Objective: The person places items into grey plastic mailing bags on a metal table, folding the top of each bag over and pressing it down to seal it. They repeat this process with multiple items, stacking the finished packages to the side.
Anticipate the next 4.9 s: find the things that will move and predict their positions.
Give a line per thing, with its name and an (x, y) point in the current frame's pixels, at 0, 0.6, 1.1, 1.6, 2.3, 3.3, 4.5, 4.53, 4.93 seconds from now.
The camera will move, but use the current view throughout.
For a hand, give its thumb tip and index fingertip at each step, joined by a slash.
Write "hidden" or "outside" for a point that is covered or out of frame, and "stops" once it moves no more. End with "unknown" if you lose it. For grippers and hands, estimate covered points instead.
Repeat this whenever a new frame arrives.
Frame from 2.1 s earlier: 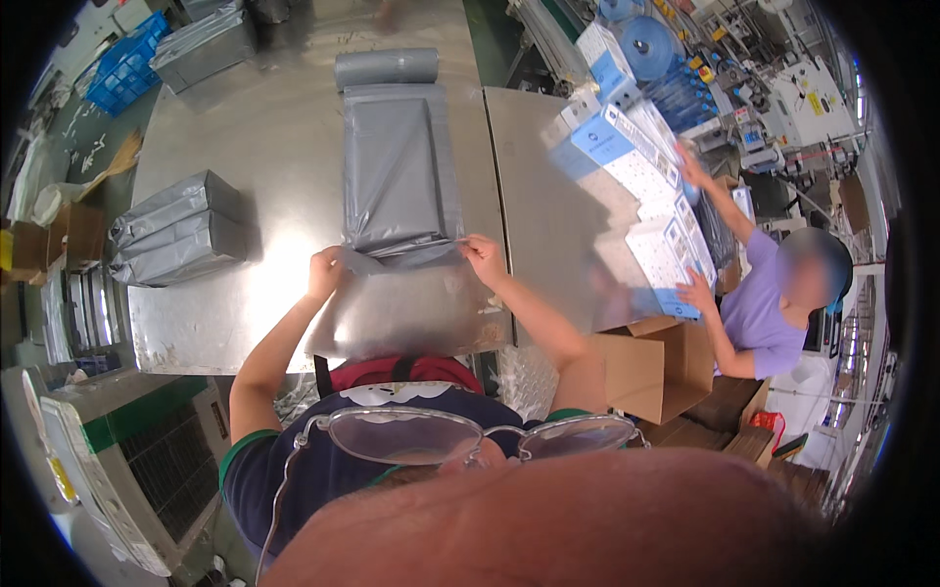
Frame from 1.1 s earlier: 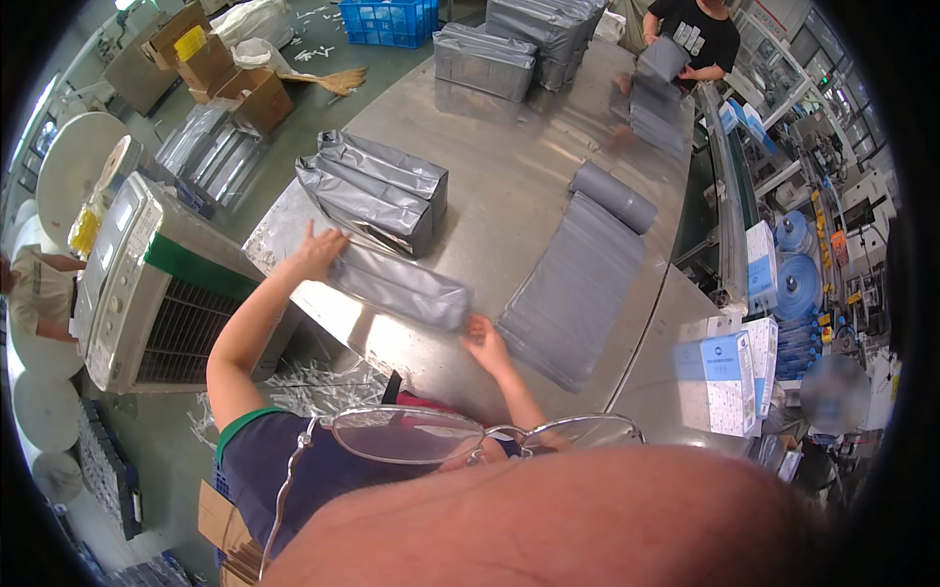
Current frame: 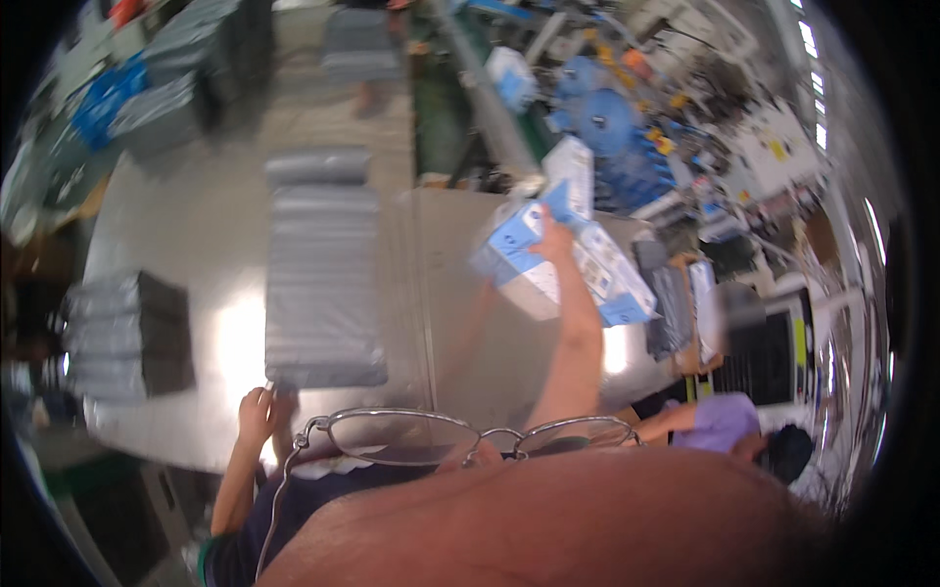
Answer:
grey plastic mailing bag: (323, 291) (327, 280) (329, 271) (335, 337) (321, 325) (334, 292) (137, 414) (137, 411) (129, 411)
blue and white tissue pack: (529, 257) (348, 412) (340, 421) (346, 422) hidden hidden hidden hidden hidden
left hand: (274, 406)/(273, 392) (302, 357)/(307, 344) (329, 330)/(325, 326) (306, 414)/(306, 410) (299, 425)/(301, 427) (301, 332)/(301, 351) (98, 410)/(89, 389) (105, 411)/(96, 390) (240, 424)/(246, 406)
right hand: (533, 250)/(547, 204) (390, 346)/(405, 320) (358, 325)/(364, 295) (391, 404)/(393, 401) (301, 421)/(303, 416) (390, 340)/(396, 346) (433, 346)/(453, 317) (461, 336)/(482, 308) (600, 299)/(611, 264)

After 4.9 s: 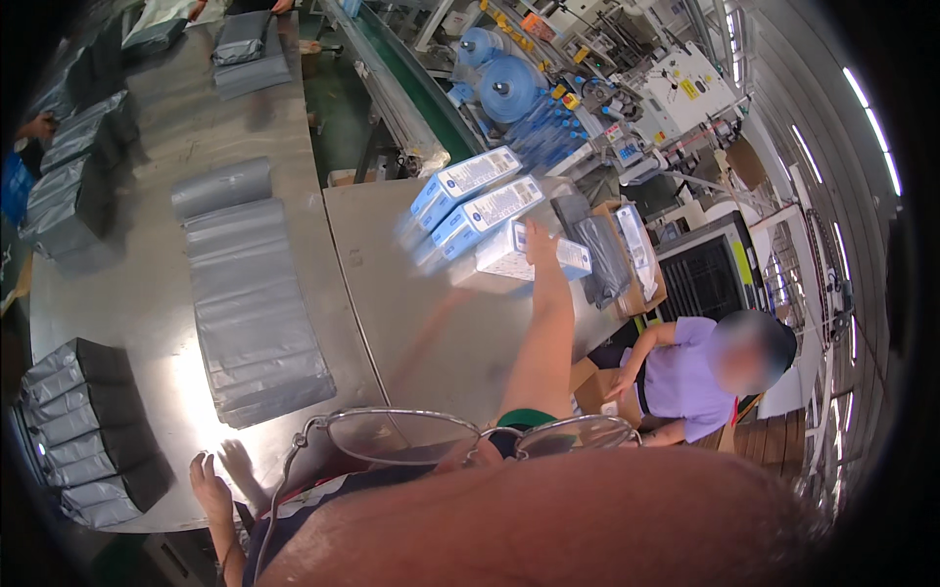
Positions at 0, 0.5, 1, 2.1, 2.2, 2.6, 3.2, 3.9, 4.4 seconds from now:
grey plastic mailing bag: (257, 320) (257, 320) (256, 304) (291, 402) (282, 374) (256, 365) (258, 365) (254, 305) (206, 467)
blue and white tissue pack: (535, 255) (405, 333) (304, 438) hidden hidden hidden hidden hidden hidden
left hand: (213, 476)/(212, 456) (228, 426)/(226, 407) (252, 389)/(254, 374) (282, 473)/(282, 468) (278, 467)/(275, 466) (275, 473)/(276, 475) (257, 458)/(261, 447) (242, 358)/(242, 369) (222, 506)/(183, 454)
right hand: (526, 253)/(529, 217) (442, 352)/(430, 334) (344, 379)/(339, 354) (361, 435)/(361, 433) (372, 426)/(372, 425) (308, 469)/(311, 461) (425, 460)/(400, 449) (318, 343)/(324, 341) (302, 419)/(294, 363)

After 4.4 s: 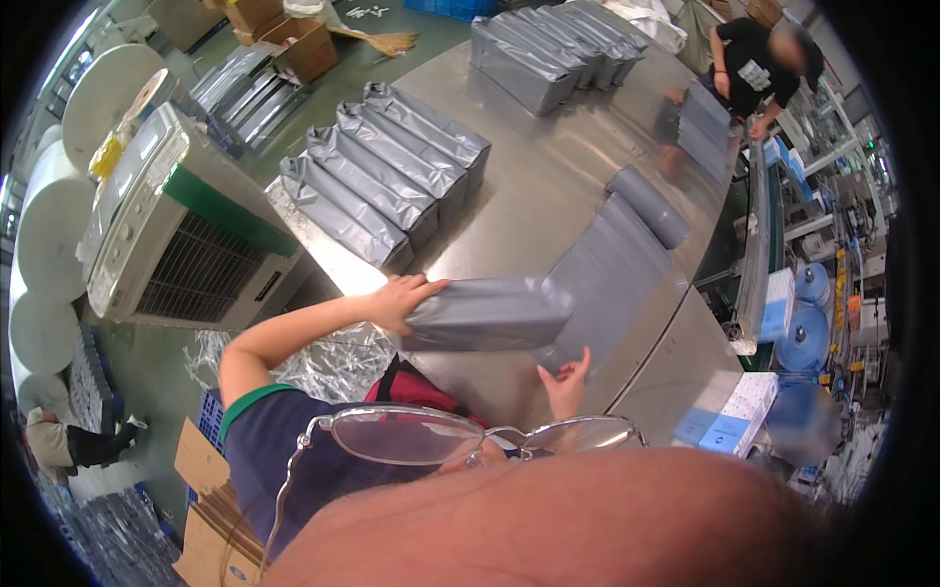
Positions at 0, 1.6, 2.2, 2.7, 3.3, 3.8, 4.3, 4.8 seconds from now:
grey plastic mailing bag: (485, 314) (374, 178) stops
grey plastic mailing bag: (605, 286) (605, 286) (605, 286) (604, 282) (600, 289) (564, 323) (573, 318) (577, 313)
blue and white tissue pack: (739, 414) (700, 466) (555, 374) (516, 377) (520, 377) hidden hidden hidden
left hand: (414, 331)/(450, 280) (368, 250)/(377, 237) (514, 283)/(524, 279) (538, 319)/(543, 314) (533, 300)/(536, 295) (471, 362)/(463, 356) (464, 361)/(464, 368) (482, 340)/(495, 342)
right hand: (532, 373)/(575, 345) (679, 488)/(715, 490) (586, 404)/(577, 388) (569, 351)/(572, 350) (581, 367)/(581, 366) (526, 430)/(528, 428) (478, 358)/(483, 360) (543, 415)/(542, 397)

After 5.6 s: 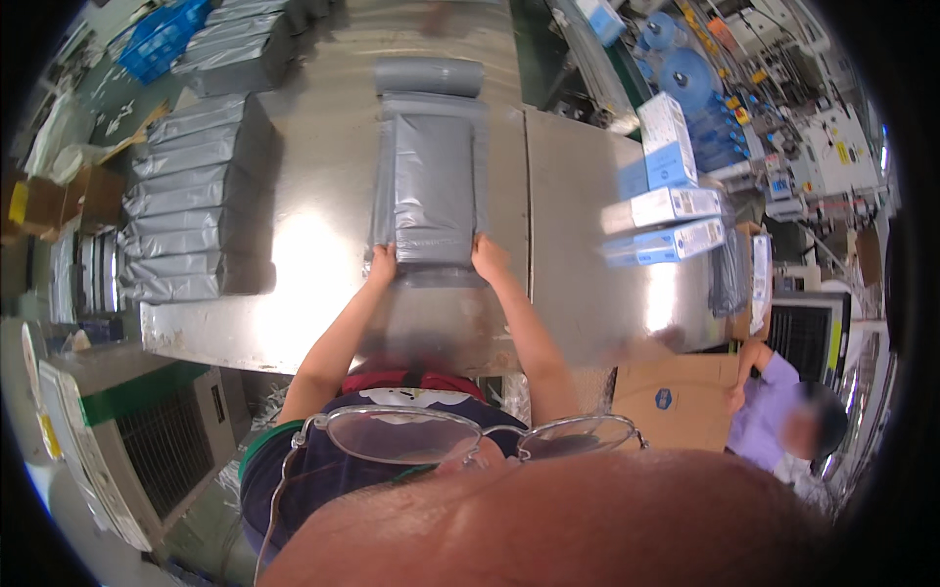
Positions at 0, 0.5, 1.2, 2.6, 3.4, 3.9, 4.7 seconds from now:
grey plastic mailing bag: (433, 191) (266, 340) (190, 313) stops
grey plastic mailing bag: hidden (436, 199) (436, 199) (435, 178) (431, 277) (434, 224) (432, 207)
blue and white tissue pack: (679, 242) (679, 242) (678, 274) (417, 320) hidden hidden hidden
left hand: (392, 240)/(386, 245) (275, 357)/(252, 294) (158, 338)/(143, 329) (410, 237)/(406, 231) (377, 360)/(377, 357) (381, 336)/(381, 347) (375, 283)/(374, 283)
right hand: (475, 241)/(476, 239) (384, 347)/(378, 310) (670, 287)/(687, 260) (472, 255)/(469, 238) (466, 364)/(467, 359) (404, 340)/(407, 331) (494, 302)/(488, 295)

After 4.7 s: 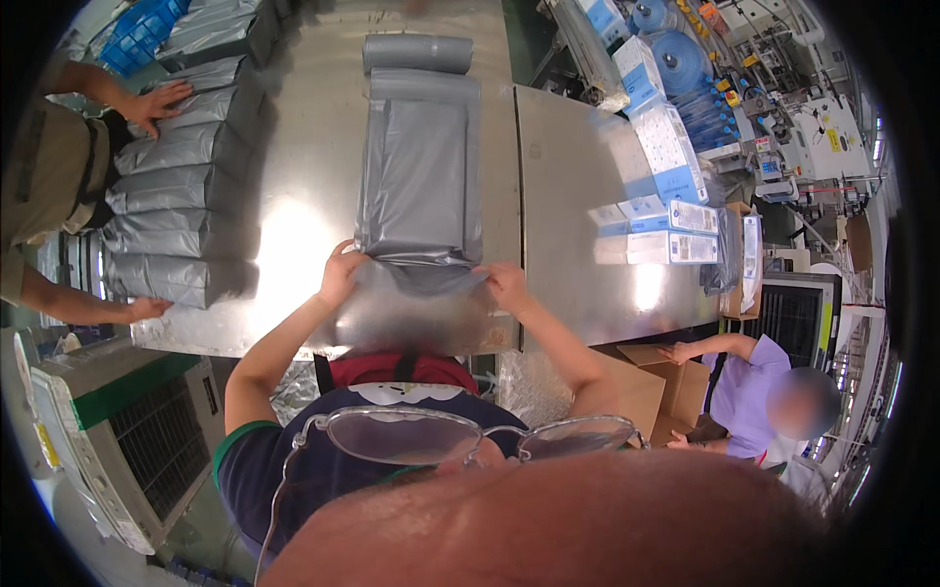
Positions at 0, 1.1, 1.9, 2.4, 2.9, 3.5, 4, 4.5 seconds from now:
grey plastic mailing bag: (421, 183) (273, 217) (204, 255) (204, 255) (204, 255) hidden hidden hidden
grey plastic mailing bag: hidden (427, 171) (427, 171) (424, 158) (424, 161) (427, 187) stops
blue and white tissue pack: (640, 76) (653, 127) (589, 177) (419, 299) (417, 299) hidden hidden hidden
left hand: (366, 262)/(365, 262) (242, 281)/(214, 237) (274, 250)/(279, 225) (400, 225)/(398, 220) (383, 225)/(377, 217) (372, 289)/(371, 283) (375, 298)/(378, 304) (365, 281)/(383, 267)
right hand: (486, 278)/(481, 271) (619, 178)/(624, 141) (596, 164)/(603, 130) (478, 232)/(473, 233) (474, 223)/(475, 212) (484, 296)/(485, 294) (381, 296)/(384, 288) (489, 318)/(478, 302)

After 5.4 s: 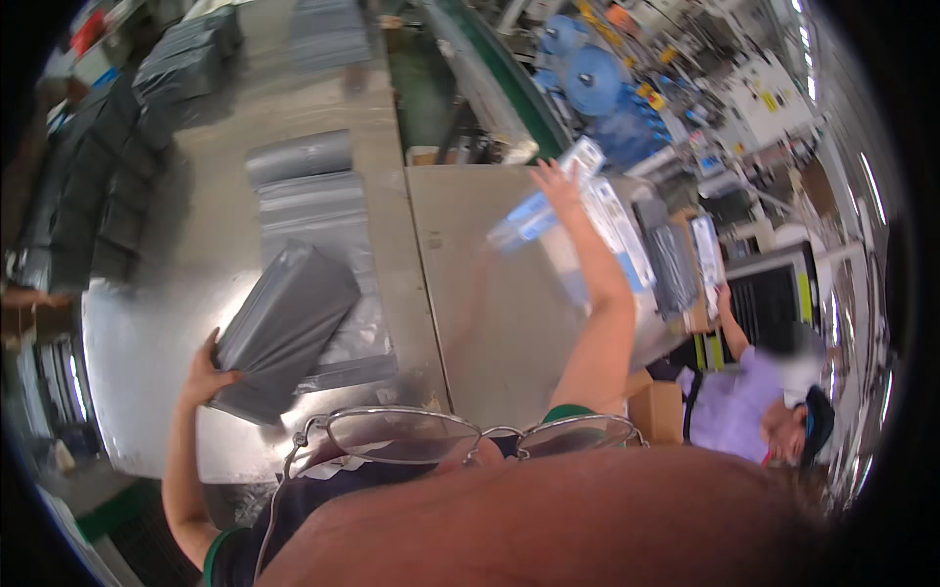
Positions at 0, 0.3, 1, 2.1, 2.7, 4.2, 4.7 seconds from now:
grey plastic mailing bag: (286, 332) (176, 386) (150, 395) (150, 395) (150, 395) (150, 395) (112, 394)
grey plastic mailing bag: (331, 242) (331, 242) (311, 269) (329, 342) (317, 336) (194, 435) (128, 439)
blue and white tissue pack: (551, 198) (525, 198) (349, 423) hidden hidden hidden hidden
left hand: (246, 379)/(223, 337) (134, 406)/(126, 372) (314, 351)/(313, 343) (317, 431)/(315, 427) (316, 442)/(322, 441) (186, 451)/(163, 414) (142, 443)/(127, 410)
right hand: (517, 196)/(502, 175) (527, 208)/(499, 184) (392, 346)/(389, 322) (414, 399)/(412, 393) (351, 434)/(355, 432) (264, 420)/(244, 351) (192, 435)/(167, 377)

